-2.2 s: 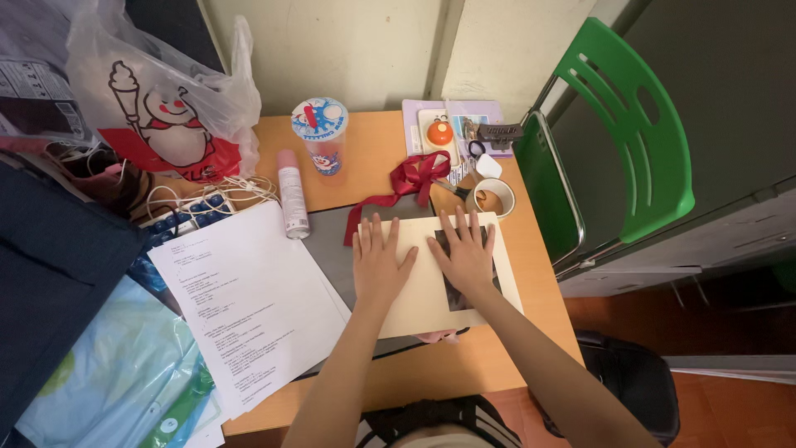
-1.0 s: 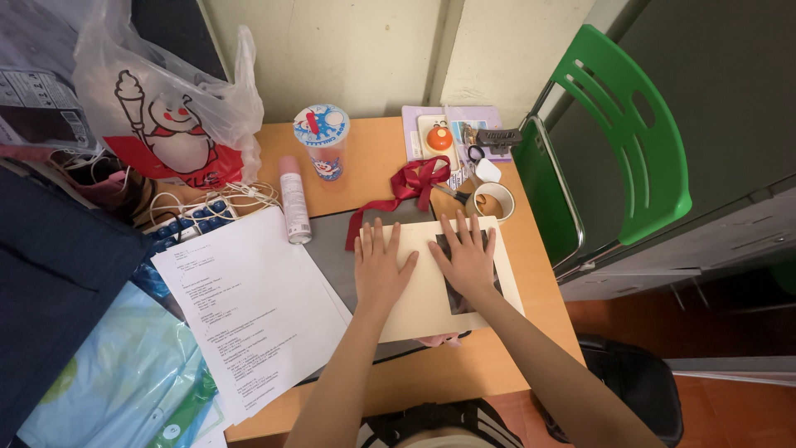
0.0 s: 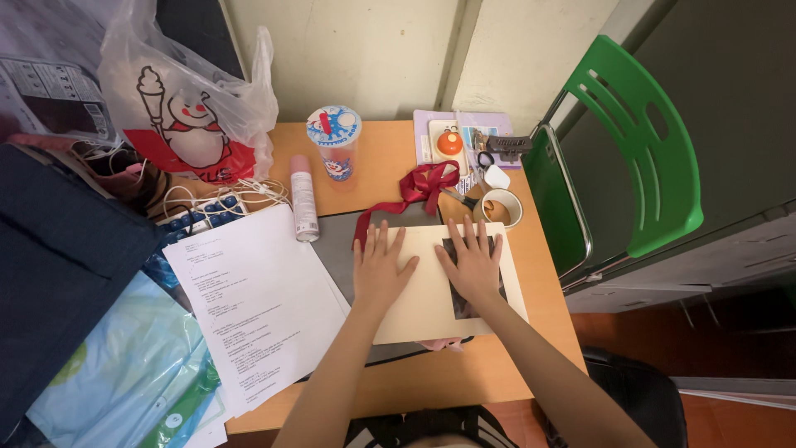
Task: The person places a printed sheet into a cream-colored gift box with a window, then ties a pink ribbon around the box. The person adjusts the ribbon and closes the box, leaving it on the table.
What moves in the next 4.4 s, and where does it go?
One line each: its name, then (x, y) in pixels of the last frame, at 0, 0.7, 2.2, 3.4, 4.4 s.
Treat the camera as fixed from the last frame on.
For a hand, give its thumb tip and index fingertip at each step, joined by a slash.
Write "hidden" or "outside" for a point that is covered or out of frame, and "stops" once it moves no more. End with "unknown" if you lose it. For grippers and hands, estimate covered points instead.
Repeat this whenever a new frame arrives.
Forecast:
cream gift box with window: (442, 283) (442, 283) (444, 280) (442, 230) (449, 248)
pink ribbon: (439, 343) (439, 343) (444, 342) (433, 315) (433, 320)
left hand: (416, 259)/(401, 228) (414, 261)/(400, 229) (389, 256)/(371, 238) (369, 215)/(364, 190) (391, 221)/(372, 182)
right hand: (438, 250)/(453, 220) (438, 251)/(453, 220) (499, 253)/(488, 254) (518, 208)/(508, 186) (520, 227)/(507, 224)

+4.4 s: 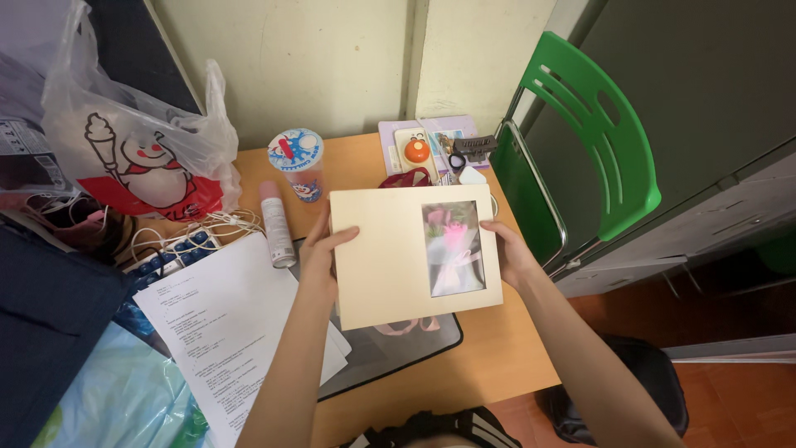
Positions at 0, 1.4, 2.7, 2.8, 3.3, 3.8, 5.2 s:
cream gift box with window: (417, 254) (423, 239) (455, 235) (455, 236) (448, 240) (441, 235) (420, 243)
pink ribbon: (408, 327) (375, 321) (421, 317) (419, 317) (406, 339) (415, 342) (405, 327)
left hand: (355, 235)/(334, 199) (459, 231)/(394, 175) (385, 208)/(362, 181) (370, 207)/(351, 189) (366, 214)/(376, 206) (351, 217)/(374, 221) (445, 271)/(406, 196)
right hand: (486, 223)/(474, 222) (427, 211)/(480, 179) (444, 215)/(490, 138) (449, 212)/(495, 136) (498, 206)/(526, 136) (528, 194)/(526, 143) (484, 202)/(461, 209)

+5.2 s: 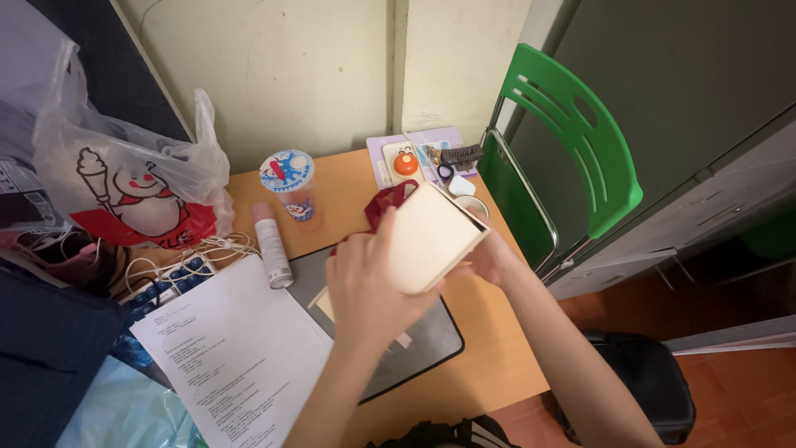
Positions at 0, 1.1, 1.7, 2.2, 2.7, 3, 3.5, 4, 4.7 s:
cream gift box with window: (410, 255) (414, 253) (421, 255) (424, 271) (425, 278) (413, 258) (416, 268) (419, 274) (425, 289)
pink ribbon: (402, 340) (380, 324) (415, 334) (431, 352) (434, 356) (426, 322) (365, 322) (362, 324) (403, 237)
left hand: (436, 281)/(391, 211) (473, 260)/(448, 200) (354, 244)/(336, 242) (365, 271)/(366, 270) (358, 313)/(359, 272) (355, 317)/(336, 262) (362, 319)/(335, 266) (315, 266)/(344, 264) (340, 273)/(362, 272)
right hand: (470, 211)/(449, 218) (465, 219)/(476, 207) (468, 223)/(490, 191) (489, 237)/(476, 205) (506, 254)/(484, 212) (509, 272)/(483, 199) (495, 280)/(485, 215) (491, 214)/(474, 229) (485, 241)/(477, 256)

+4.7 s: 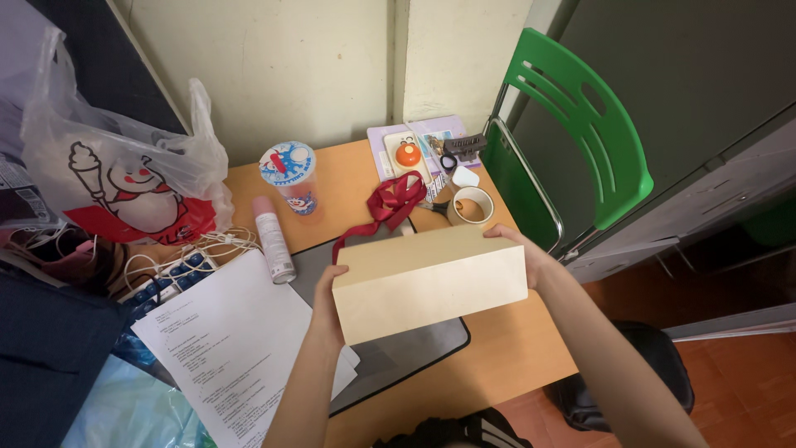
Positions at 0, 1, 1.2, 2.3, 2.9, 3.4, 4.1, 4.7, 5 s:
cream gift box with window: (429, 283) (433, 248) (435, 236) (426, 274) (427, 278) (426, 281) (414, 265) stops
pink ribbon: (407, 230) (423, 214) (426, 224) (432, 315) (437, 328) (436, 349) (423, 337) stops
left hand: (343, 267)/(365, 266) (361, 295)/(335, 217) (369, 283)/(330, 218) (354, 306)/(347, 282) (361, 322)/(356, 295) (372, 335)/(347, 284) (359, 293)/(340, 269) (363, 299)/(342, 274) (336, 301)/(313, 284)
right hand: (490, 234)/(482, 249) (523, 257)/(504, 184) (513, 260)/(507, 186) (501, 280)/(508, 248) (506, 299)/(507, 266) (503, 316)/(508, 272) (495, 316)/(493, 258) (509, 303)/(490, 260) (511, 281)/(503, 241)

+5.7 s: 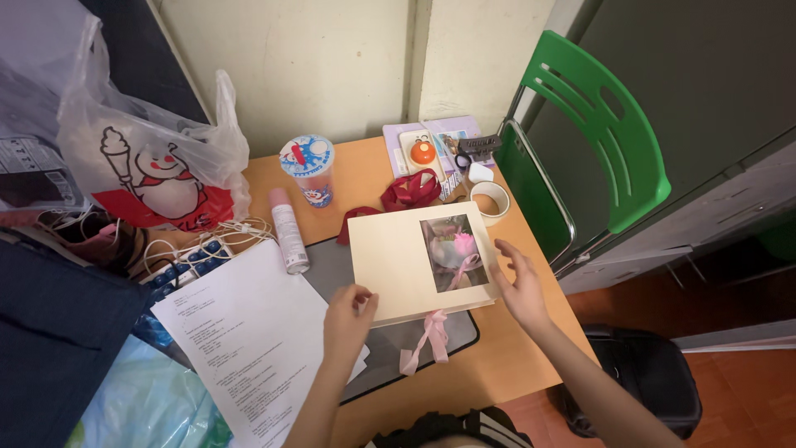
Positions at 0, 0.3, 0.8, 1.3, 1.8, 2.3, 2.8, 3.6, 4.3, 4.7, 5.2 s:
pink ribbon: (430, 337) (430, 337) (431, 335) (446, 328) (449, 322) (441, 339) (440, 325) (444, 322) (439, 319) stops
left hand: (376, 298)/(368, 297) (400, 305)/(391, 294) (422, 320)/(429, 284) (420, 313)/(425, 292) (435, 333)/(429, 332) (449, 345)/(451, 348) (454, 374)/(451, 352) (420, 339)/(414, 337) (386, 334)/(381, 336) (385, 336)/(377, 334) (370, 332)/(369, 328)
right hand: (493, 265)/(499, 242) (483, 306)/(492, 307) (431, 336)/(433, 331) (460, 341)/(461, 337) (462, 334)/(464, 328) (444, 324)/(441, 312) (444, 334)/(440, 332) (464, 324)/(464, 328) (463, 316)/(463, 316) (477, 317)/(474, 314) (507, 303)/(500, 303)

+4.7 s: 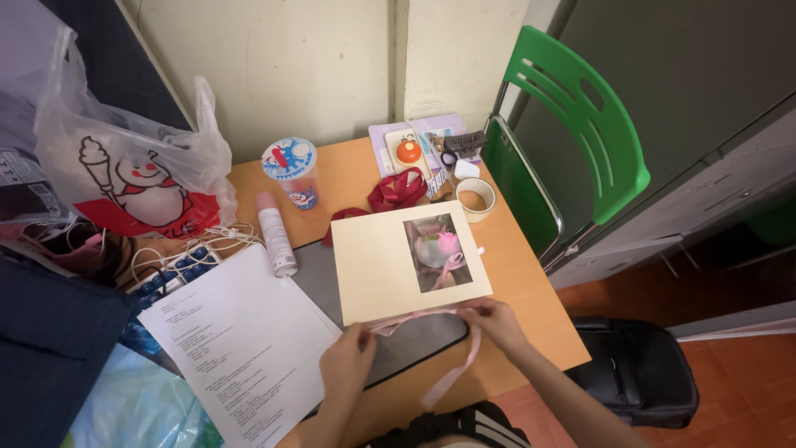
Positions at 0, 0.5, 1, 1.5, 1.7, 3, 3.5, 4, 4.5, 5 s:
pink ribbon: (429, 314) (426, 313) (428, 313) (428, 312) (424, 310) (479, 307) (450, 308) (443, 310) stops
left hand: (372, 337)/(364, 335) (357, 333)/(356, 329) (344, 326)/(352, 327) (336, 332)/(341, 332) (328, 321)/(330, 322) (313, 247)/(344, 263) (322, 253)/(327, 271) (318, 261)/(322, 257) (301, 270)/(312, 268) (319, 259)/(348, 277)
right hand: (464, 313)/(462, 311) (493, 298)/(487, 299) (502, 286)/(493, 283) (500, 272)/(478, 271) (494, 265)/(473, 262) (499, 229)/(448, 242) (503, 263)/(454, 249) (508, 260)/(448, 250) (507, 258)/(448, 240) (499, 259)/(446, 245)

